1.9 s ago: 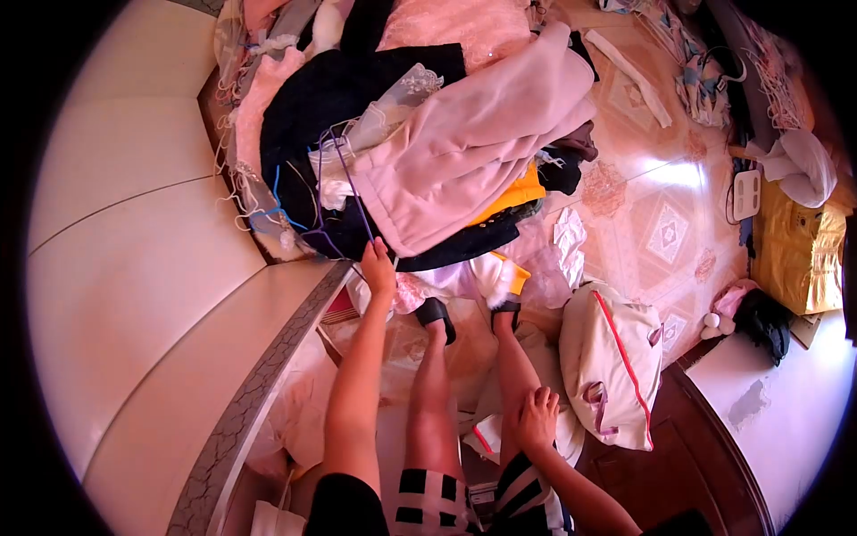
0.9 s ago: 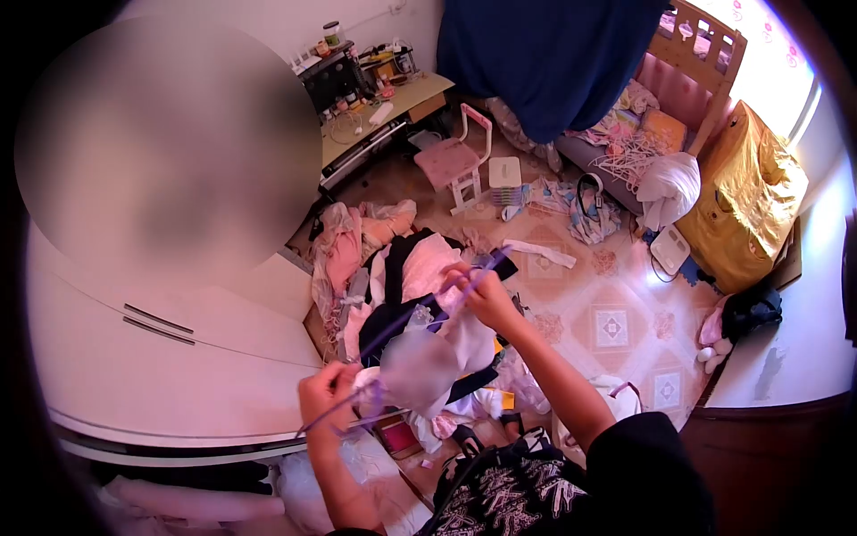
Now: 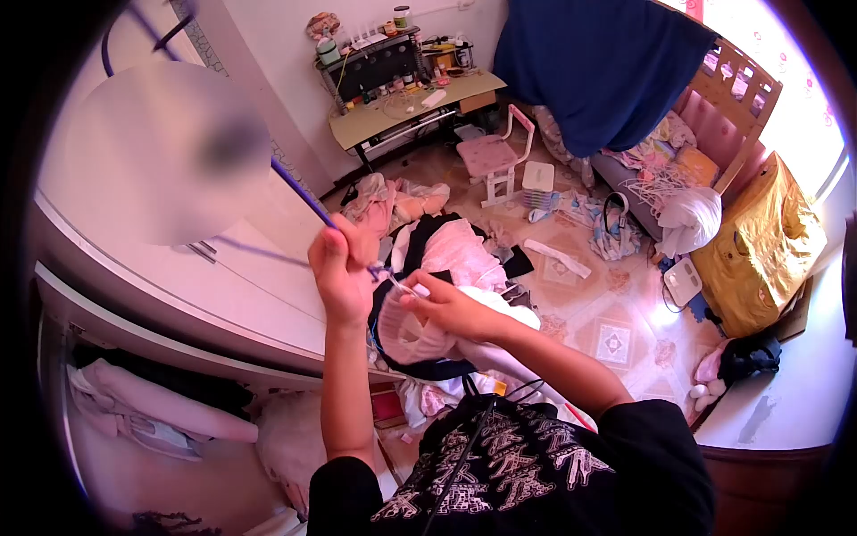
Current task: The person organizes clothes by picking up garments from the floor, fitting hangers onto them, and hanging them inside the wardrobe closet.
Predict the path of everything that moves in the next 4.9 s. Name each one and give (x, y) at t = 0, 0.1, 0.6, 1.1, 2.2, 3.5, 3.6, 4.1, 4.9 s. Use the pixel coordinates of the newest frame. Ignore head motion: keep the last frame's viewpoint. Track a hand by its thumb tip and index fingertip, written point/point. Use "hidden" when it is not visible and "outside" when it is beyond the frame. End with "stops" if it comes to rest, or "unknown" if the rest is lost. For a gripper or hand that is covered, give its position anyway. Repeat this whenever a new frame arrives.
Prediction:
purple clothes hanger: (288, 194) (347, 244) (413, 289) (471, 182) (537, 206) (521, 235) (519, 236) (521, 243) (566, 264)
pale pink trousers: (435, 328) (432, 327) (463, 358) (481, 322) (332, 273) (369, 361) (367, 365) (380, 362) (375, 364)
left hand: (313, 218)/(338, 248) (272, 202)/(309, 234) (391, 245)/(387, 281) (434, 306)/(422, 288) (254, 167)/(262, 169) (259, 325)/(267, 346) (257, 342)/(267, 351) (272, 354)/(273, 361) (273, 358)/(274, 364)
right hand: (407, 292)/(410, 291) (420, 288)/(425, 281) (447, 248)/(414, 283) (477, 184)/(463, 204) (608, 220)/(603, 229) (661, 255)/(628, 274) (663, 256)/(628, 276) (672, 264)/(638, 284) (701, 279)/(673, 294)

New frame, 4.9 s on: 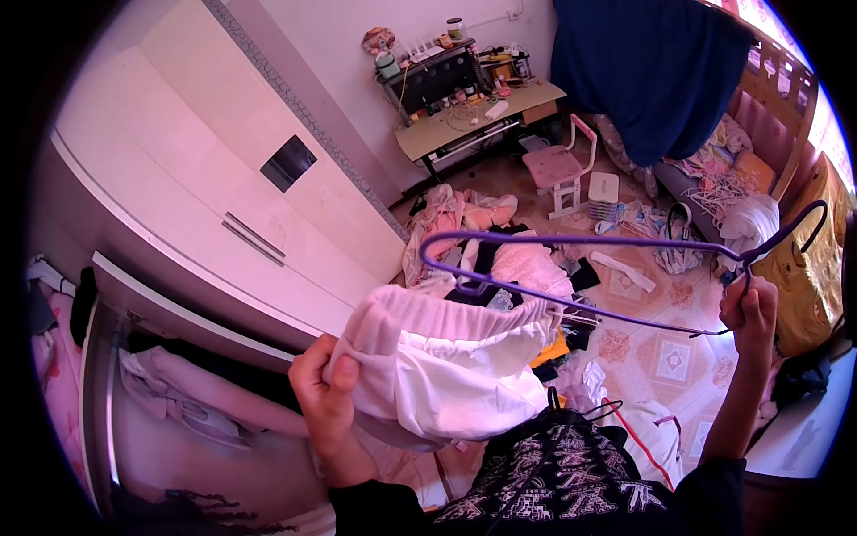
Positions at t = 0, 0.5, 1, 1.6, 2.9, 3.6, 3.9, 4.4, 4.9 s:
purple clothes hanger: (629, 275) (628, 265) (628, 266) (623, 270) (620, 271) (515, 276) (537, 245) (500, 208) (441, 272)
pale pink trousers: (442, 368) (443, 363) (443, 360) (438, 358) (440, 359) (495, 367) (524, 357) (507, 360) (523, 347)
left hand: (350, 353)/(347, 359) (350, 346)/(346, 356) (359, 336)/(353, 350) (353, 336)/(347, 350) (361, 341)/(356, 352) (333, 323)/(381, 315) (341, 304)/(384, 347) (313, 302)/(353, 345) (286, 373)/(327, 405)
right hand: (754, 289)/(729, 305) (758, 279)/(733, 298) (759, 281)/(734, 299) (754, 280)/(728, 298) (754, 280)/(730, 298) (615, 228)/(617, 245) (604, 212)/(606, 221) (543, 345)/(551, 312) (576, 279)/(575, 259)

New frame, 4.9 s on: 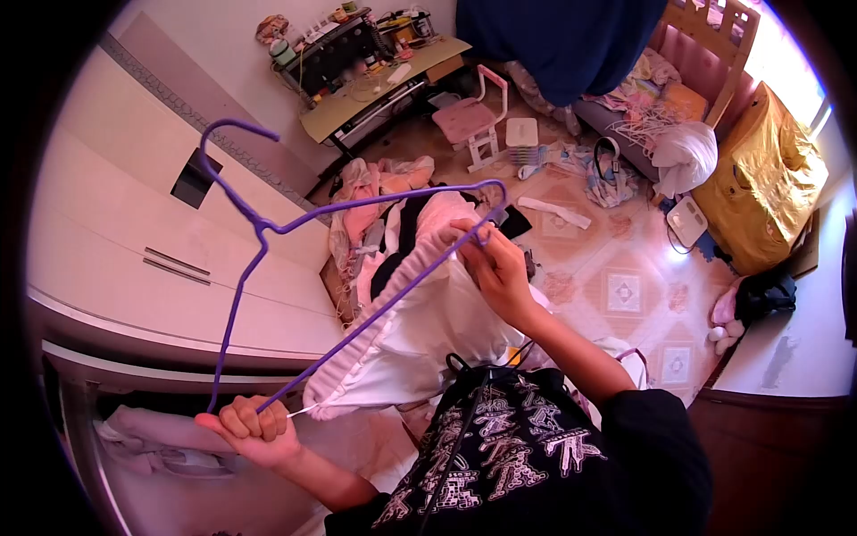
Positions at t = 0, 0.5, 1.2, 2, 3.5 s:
purple clothes hanger: (315, 268) (293, 271) (268, 293) (295, 291) hidden
pale pink trousers: (408, 335) (432, 347) (418, 358) (421, 360) (362, 442)
left hand: (196, 410)/(241, 430) (189, 416)/(231, 436) (184, 434)/(225, 452) (183, 415)/(222, 441) outside
right hand: (465, 244)/(459, 222) (490, 248)/(480, 238) (465, 270)/(459, 270) (475, 268)/(466, 275) (242, 392)/(246, 387)

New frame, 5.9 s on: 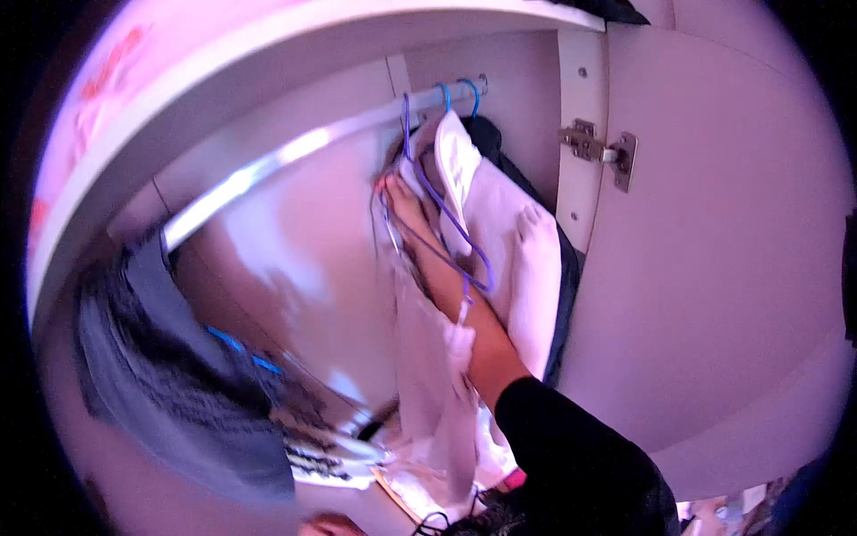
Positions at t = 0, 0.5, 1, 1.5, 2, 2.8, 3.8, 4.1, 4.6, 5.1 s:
purple clothes hanger: (428, 214) (470, 241) stops
pale pink trousers: (431, 375) (554, 492) stops
blue clothes hanger: hidden hidden hidden (613, 464) (613, 464) (612, 467) outside hidden hidden hidden
navy tweed jacket: (598, 490) (598, 490) (598, 490) (598, 490) (598, 490) (605, 492) outside hidden hidden hidden
white lace garment with straps: (629, 489) (629, 489) (629, 489) (629, 489) (629, 489) (629, 489) (656, 514) (668, 531) (675, 532) (661, 524)
right hand: (388, 175)/(378, 183) (555, 472)/(548, 466) outside outside outside outside outside outside unknown

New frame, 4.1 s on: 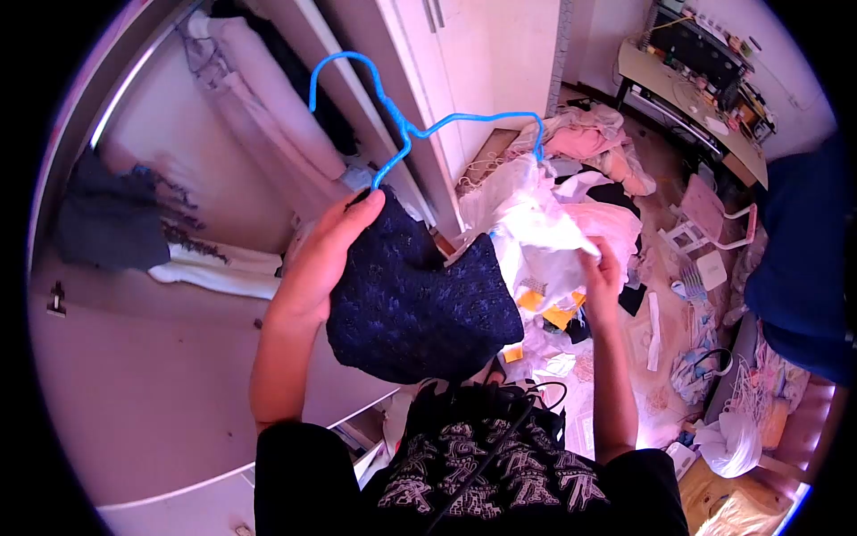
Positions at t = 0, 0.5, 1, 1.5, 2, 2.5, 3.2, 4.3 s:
blue clothes hanger: (428, 167) (359, 248) (339, 262) (327, 288) (311, 284) (256, 215) (218, 189) (224, 221)
navy tweed jacket: (422, 301) (329, 335) (323, 330) (321, 326) (310, 327) (310, 326) (321, 307) (392, 372)
white lace garment with straps: (536, 234) (552, 239) (564, 257) (516, 278) (525, 274) (662, 211) (621, 280) (621, 280)
left hand: (370, 192)/(392, 195) (279, 251)/(297, 244) (273, 267)/(276, 258) (238, 307)/(236, 275) (220, 291)/(217, 269) (157, 257)/(172, 242) (143, 264)/(168, 238) (103, 310)/(114, 276)
right hand: (581, 247)/(577, 243) (693, 238)/(689, 225) (750, 247)/(745, 232) (626, 212)/(615, 199) (642, 226)/(632, 205) (691, 179)/(691, 182) (383, 298)/(377, 259) (712, 78)/(630, 11)

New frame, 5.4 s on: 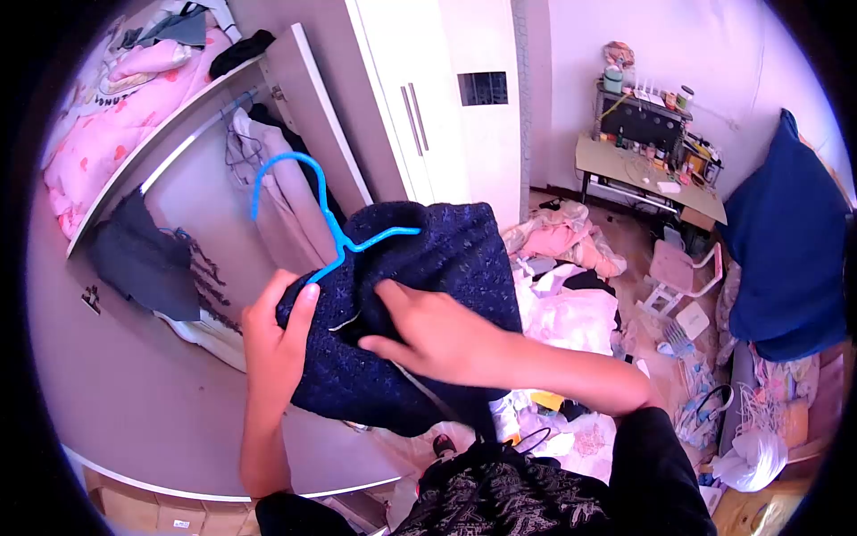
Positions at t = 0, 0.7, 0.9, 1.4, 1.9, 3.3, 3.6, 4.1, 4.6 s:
blue clothes hanger: (355, 255) (299, 282) (265, 269) (245, 225) (211, 167) (211, 147) hidden hidden hidden
navy tweed jacket: (415, 315) (362, 335) (342, 329) (304, 278) (267, 226) (271, 204) (266, 218) (290, 231) (290, 231)
left hand: (312, 281)/(302, 293) (260, 278)/(258, 294) (228, 278)/(236, 276) (212, 270)/(209, 269) (258, 319)/(266, 321) (256, 272)/(260, 271) (274, 274)/(280, 275) (364, 331)/(363, 326) (467, 390)/(470, 385)
right hand: (374, 332)/(390, 305) (361, 251)/(371, 249) (327, 241)/(336, 238) (292, 211)/(286, 204) (244, 155)/(249, 155) (233, 143)/(238, 141) (241, 165)/(248, 156) (501, 471)/(500, 474) (523, 489)/(521, 489)

